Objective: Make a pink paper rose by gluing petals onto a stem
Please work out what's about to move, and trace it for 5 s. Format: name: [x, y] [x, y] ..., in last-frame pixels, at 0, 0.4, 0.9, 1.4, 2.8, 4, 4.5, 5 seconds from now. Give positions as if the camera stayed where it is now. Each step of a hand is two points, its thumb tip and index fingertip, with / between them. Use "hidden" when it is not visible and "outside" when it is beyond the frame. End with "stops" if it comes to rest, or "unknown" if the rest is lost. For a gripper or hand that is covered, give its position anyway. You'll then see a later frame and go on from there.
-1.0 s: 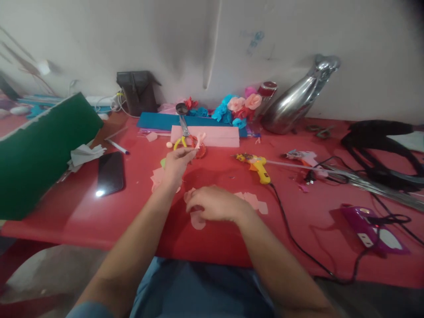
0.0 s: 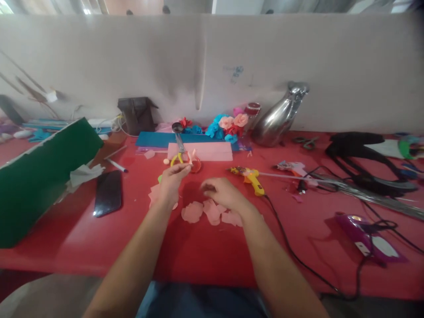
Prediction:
pink paper rose bud on stem: [192, 157] [192, 156] [199, 161] [198, 162] [192, 162] [186, 159] [201, 160] [203, 162]
pink paper petal: hidden hidden [209, 186] [203, 178] [199, 178] [196, 174] [221, 164] [211, 174]
pink paper petal: hidden hidden [209, 186] [205, 179] [209, 180] [202, 177] [214, 190] [214, 190]
left hand: [191, 167]/[190, 164] [192, 167]/[191, 165] [201, 171]/[199, 172] [206, 176]/[198, 175] [201, 175]/[197, 175] [200, 169]/[198, 173] [200, 168]/[199, 168] [200, 171]/[200, 168]
right hand: [208, 192]/[202, 191] [215, 203]/[211, 203] [211, 179]/[210, 179] [214, 174]/[211, 175] [218, 178]/[215, 180] [199, 176]/[203, 175] [223, 161]/[226, 165] [212, 171]/[208, 170]

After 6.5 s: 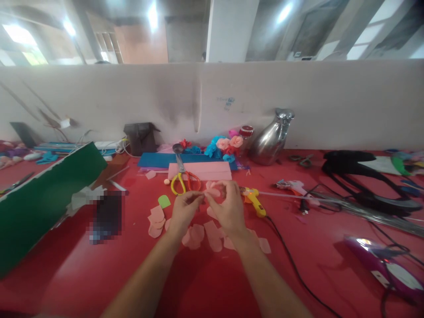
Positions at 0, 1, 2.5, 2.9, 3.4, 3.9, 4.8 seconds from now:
pink paper rose bud on stem: [212, 188] [203, 185] stops
pink paper petal: [213, 192] [195, 190] stops
left hand: [204, 197]/[205, 196] [199, 196]/[195, 194] [198, 194]/[198, 193] [192, 188]/[195, 193] [196, 191]/[197, 192] [195, 200]/[197, 197] [197, 195]/[197, 191]
right hand: [210, 192]/[217, 186] [201, 196]/[200, 193] [199, 198]/[197, 197] [200, 197]/[197, 196] [200, 198]/[197, 197] [201, 197]/[200, 196] [197, 198]/[197, 197]

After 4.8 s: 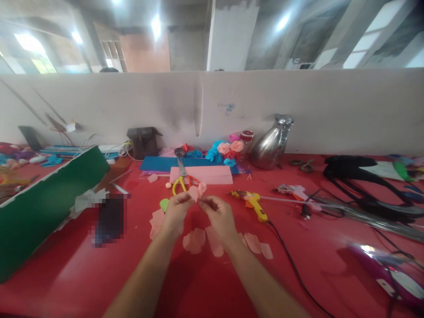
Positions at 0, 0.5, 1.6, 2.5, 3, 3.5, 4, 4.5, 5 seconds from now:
pink paper rose bud on stem: [202, 189] [204, 189] [212, 198] [212, 198] [212, 198] [211, 197] [205, 190] stops
pink paper petal: [193, 193] [197, 189] [204, 196] [205, 195] [204, 195] [204, 194] [197, 189] stops
left hand: [198, 198]/[199, 195] [204, 198]/[204, 198] [205, 204]/[206, 203] [207, 205]/[207, 206] [207, 204]/[205, 209] [206, 203]/[204, 207] [203, 197]/[205, 195] [198, 199]/[200, 194] [199, 198]/[200, 195]
right hand: [198, 202]/[199, 200] [200, 200]/[201, 200] [218, 192]/[214, 199] [213, 198]/[211, 194] [211, 201]/[212, 190] [209, 202]/[211, 185] [202, 202]/[201, 199] stops

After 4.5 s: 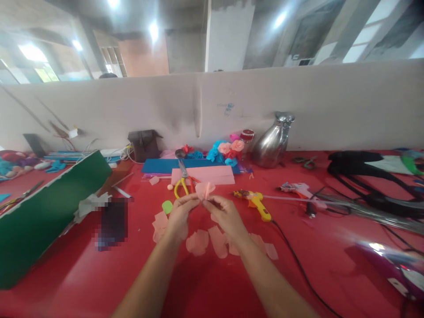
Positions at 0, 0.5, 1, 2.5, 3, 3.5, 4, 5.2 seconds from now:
pink paper rose bud on stem: [207, 190] [206, 189] [205, 191] [204, 192] [203, 192] [202, 193] [203, 193] [210, 210]
left hand: [200, 201]/[202, 195] [201, 199]/[201, 196] [201, 200]/[203, 197] [201, 202]/[201, 201] [202, 201]/[203, 201] [202, 202]/[205, 199] [201, 198]/[204, 197] [209, 213]/[207, 216]
right hand: [204, 201]/[200, 201] [203, 201]/[200, 201] [201, 204]/[197, 202] [199, 206]/[196, 205] [200, 206]/[197, 207] [199, 205]/[197, 206] [214, 197]/[210, 194] [212, 202]/[209, 209]

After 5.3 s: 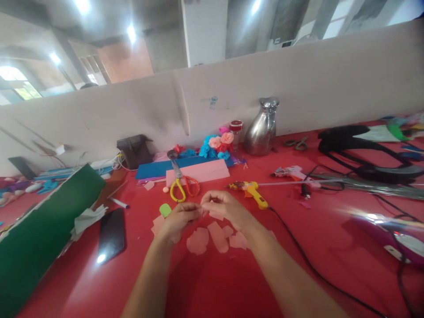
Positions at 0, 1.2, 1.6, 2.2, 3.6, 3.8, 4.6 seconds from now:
pink paper rose bud on stem: [205, 208] [192, 191] [189, 186] stops
yellow hot glue gun: [254, 193] [249, 191] [249, 175] [225, 186] [211, 192] stops
left hand: [205, 210]/[205, 212] [193, 201]/[190, 198] [189, 198]/[187, 195] [187, 196]/[185, 196] stops
right hand: [203, 204]/[204, 206] [256, 200]/[256, 195] [244, 181]/[244, 174] [216, 194]/[216, 195] [206, 198]/[209, 200] [206, 197]/[208, 196] [208, 199]/[209, 199]

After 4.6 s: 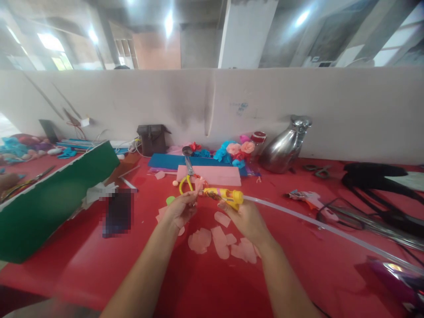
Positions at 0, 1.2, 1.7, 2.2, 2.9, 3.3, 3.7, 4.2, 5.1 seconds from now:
pink paper rose bud on stem: [199, 185] [201, 186] [207, 187] [212, 189] [216, 189] [217, 188] [220, 192] [211, 195] [213, 194]
yellow hot glue gun: [229, 197] [270, 202] [277, 212] stops
left hand: [198, 194]/[195, 194] [201, 195]/[197, 195] [205, 198]/[202, 197] [208, 196]/[208, 199] [214, 199]/[216, 197] [214, 202]/[215, 199] [211, 201]/[212, 196] [207, 194]/[207, 201] [206, 199]/[209, 195]
right hand: [221, 203]/[220, 203] [263, 199]/[270, 210] [214, 197]/[211, 195] [214, 197]/[209, 192] [217, 197]/[215, 193] [218, 198]/[214, 198] [218, 197]/[214, 197] [211, 201]/[206, 201] [209, 201]/[205, 205]

